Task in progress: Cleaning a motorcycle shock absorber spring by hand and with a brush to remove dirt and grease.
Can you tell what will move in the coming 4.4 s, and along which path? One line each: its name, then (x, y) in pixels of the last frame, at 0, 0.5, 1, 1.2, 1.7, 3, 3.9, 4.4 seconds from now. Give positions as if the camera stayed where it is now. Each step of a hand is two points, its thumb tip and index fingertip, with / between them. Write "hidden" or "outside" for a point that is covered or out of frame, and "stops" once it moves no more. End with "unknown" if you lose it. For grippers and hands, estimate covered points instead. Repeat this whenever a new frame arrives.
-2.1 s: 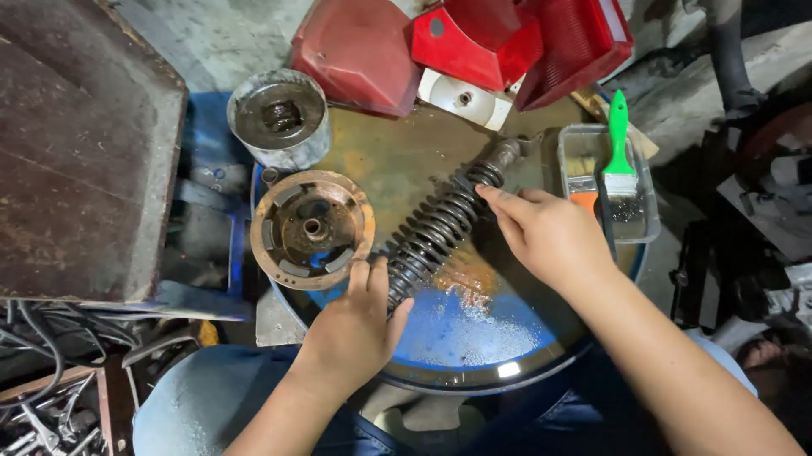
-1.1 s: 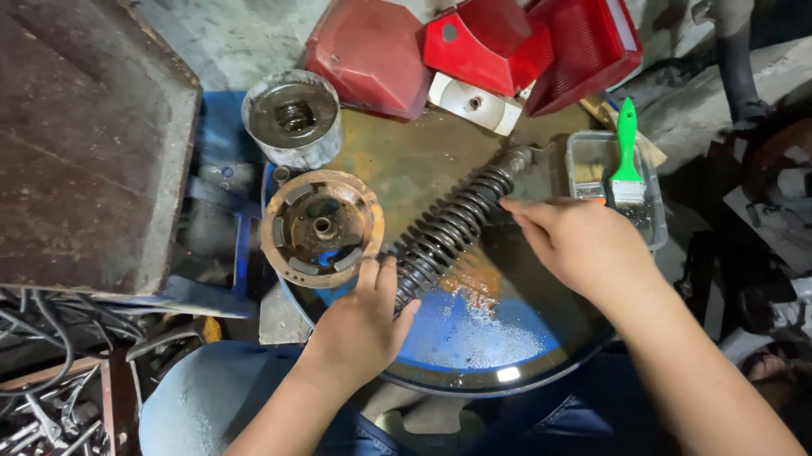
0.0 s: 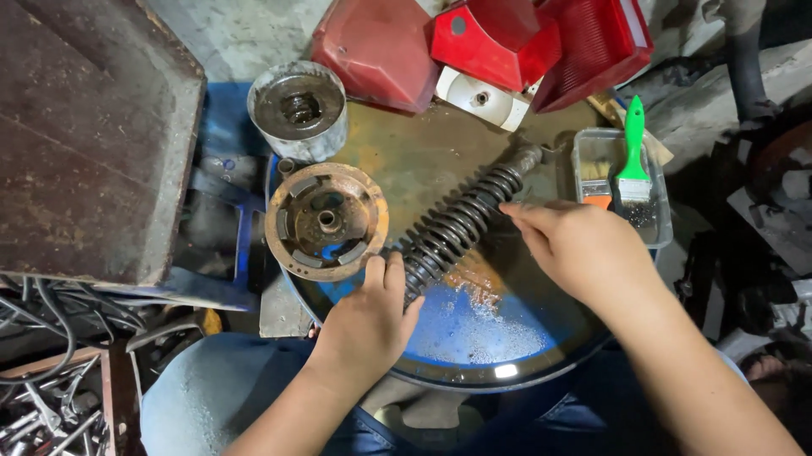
black scrubbing brush: (502, 213) (541, 206) (499, 201) (525, 211) (510, 197) (471, 205) (471, 203) (506, 217)
right hand: (523, 227)/(506, 207) (562, 217)/(542, 200) (520, 218)/(503, 191) (550, 227)/(529, 205) (527, 207)/(512, 186) (493, 227)/(479, 200) (496, 224)/(479, 199) (533, 238)/(512, 212)

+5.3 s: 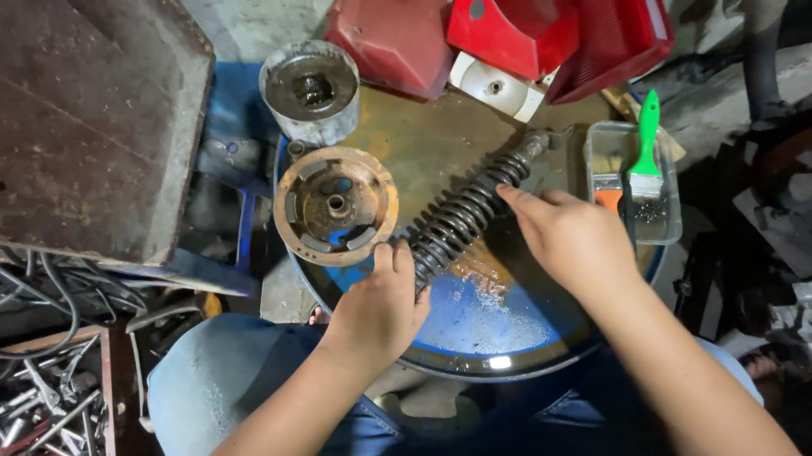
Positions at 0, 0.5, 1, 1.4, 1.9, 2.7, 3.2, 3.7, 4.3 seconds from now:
black scrubbing brush: (499, 195) (491, 187) (492, 185) (495, 188) (506, 201) (502, 196) (518, 209) (486, 199) (502, 214)
right hand: (518, 213)/(508, 195) (513, 209)/(504, 189) (514, 212)/(501, 193) (513, 210)/(501, 196) (528, 223)/(509, 196) (528, 218)/(506, 194) (547, 227)/(522, 203) (520, 228)/(495, 194) (536, 242)/(509, 211)

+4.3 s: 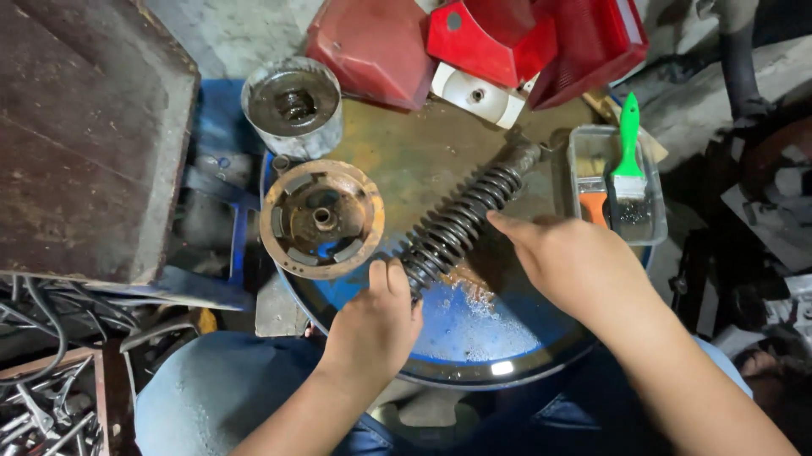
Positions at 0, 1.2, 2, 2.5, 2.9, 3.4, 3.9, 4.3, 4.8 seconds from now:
black scrubbing brush: (487, 219) (488, 220) (486, 216) (493, 221) (505, 219) (663, 174) (645, 174) (631, 187) (635, 188)
left hand: (421, 306)/(393, 270) (424, 299)/(384, 282) (424, 295)/(384, 287) (425, 297)/(387, 291) (423, 298)/(383, 290) (429, 300)/(381, 283) stops
right hand: (522, 247)/(494, 216) (524, 249)/(497, 230) (505, 239)/(488, 226) (513, 236)/(495, 231) (518, 234)/(500, 221) (656, 190)/(657, 163) (632, 181)/(626, 161) (621, 207)/(642, 224) (624, 223)/(643, 230)

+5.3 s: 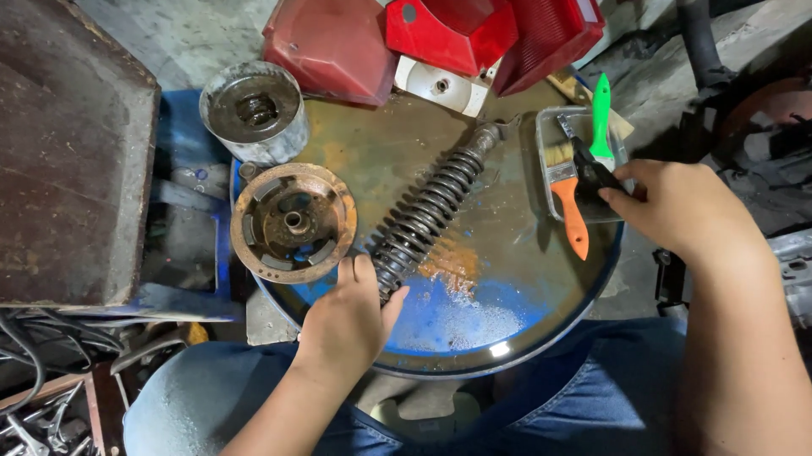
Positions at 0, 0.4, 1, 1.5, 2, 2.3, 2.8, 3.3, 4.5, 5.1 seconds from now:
black scrubbing brush: (587, 196) (618, 182) (557, 188) (467, 190) (471, 200) (467, 197) (463, 191) (466, 202) (471, 191) (499, 151)
left hand: (409, 292)/(360, 274) (409, 293)/(360, 273) (409, 292)/(359, 270) (409, 292)/(361, 278) (403, 295)/(361, 276) (399, 291)/(359, 269) (400, 293)/(361, 266) (401, 294)/(362, 271) (409, 290)/(369, 288) (410, 291)/(370, 286)
right hand: (608, 192)/(620, 180) (625, 202)/(645, 208) (561, 205)/(556, 189) (496, 207)/(478, 180) (494, 213)/(481, 202) (489, 207)/(478, 195) (493, 204)/(480, 189) (481, 197)/(488, 192) (482, 194)/(486, 196) (496, 163)/(504, 166)

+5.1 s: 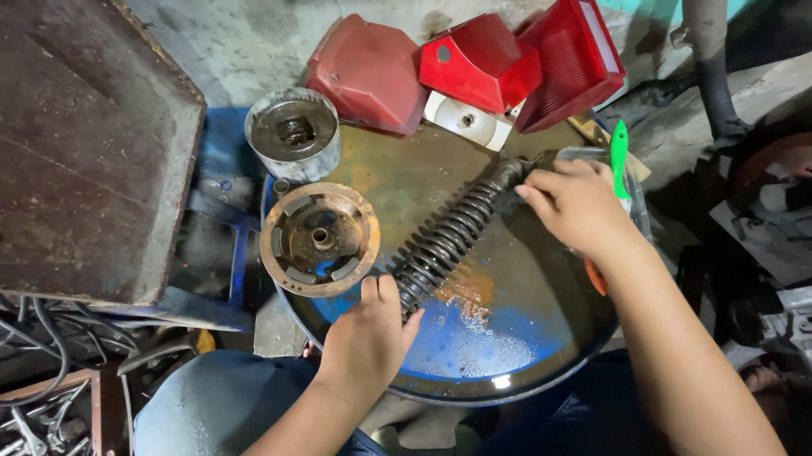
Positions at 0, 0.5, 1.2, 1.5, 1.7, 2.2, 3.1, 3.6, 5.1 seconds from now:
black scrubbing brush: (523, 185) (514, 186) (614, 192) hidden hidden hidden hidden hidden hidden
right hand: (516, 195)/(523, 199) (513, 188)/(522, 194) (628, 173)/(633, 162) (603, 187)/(596, 179) (602, 180)/(598, 173) stops

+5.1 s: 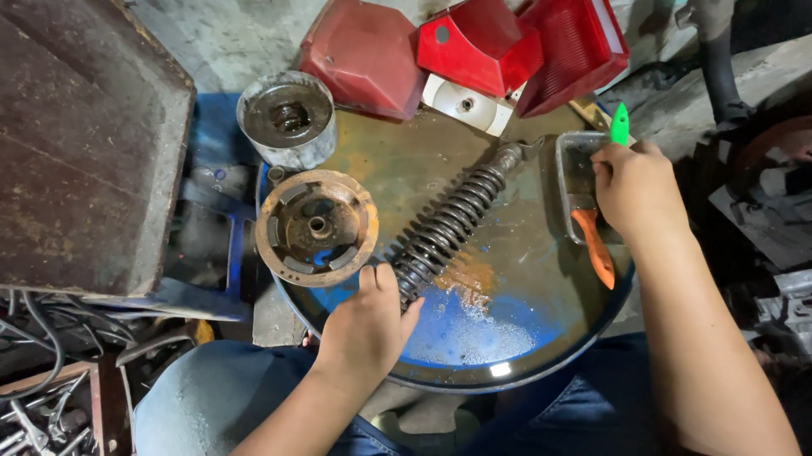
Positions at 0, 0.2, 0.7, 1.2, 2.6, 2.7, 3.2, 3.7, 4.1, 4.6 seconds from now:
left hand: (423, 303)/(385, 296) (424, 304)/(385, 293) (424, 303)/(386, 298) (423, 304)/(385, 297) (423, 304)/(385, 296) (424, 304)/(386, 296) (429, 311)/(389, 278) (423, 304)/(387, 289) stops

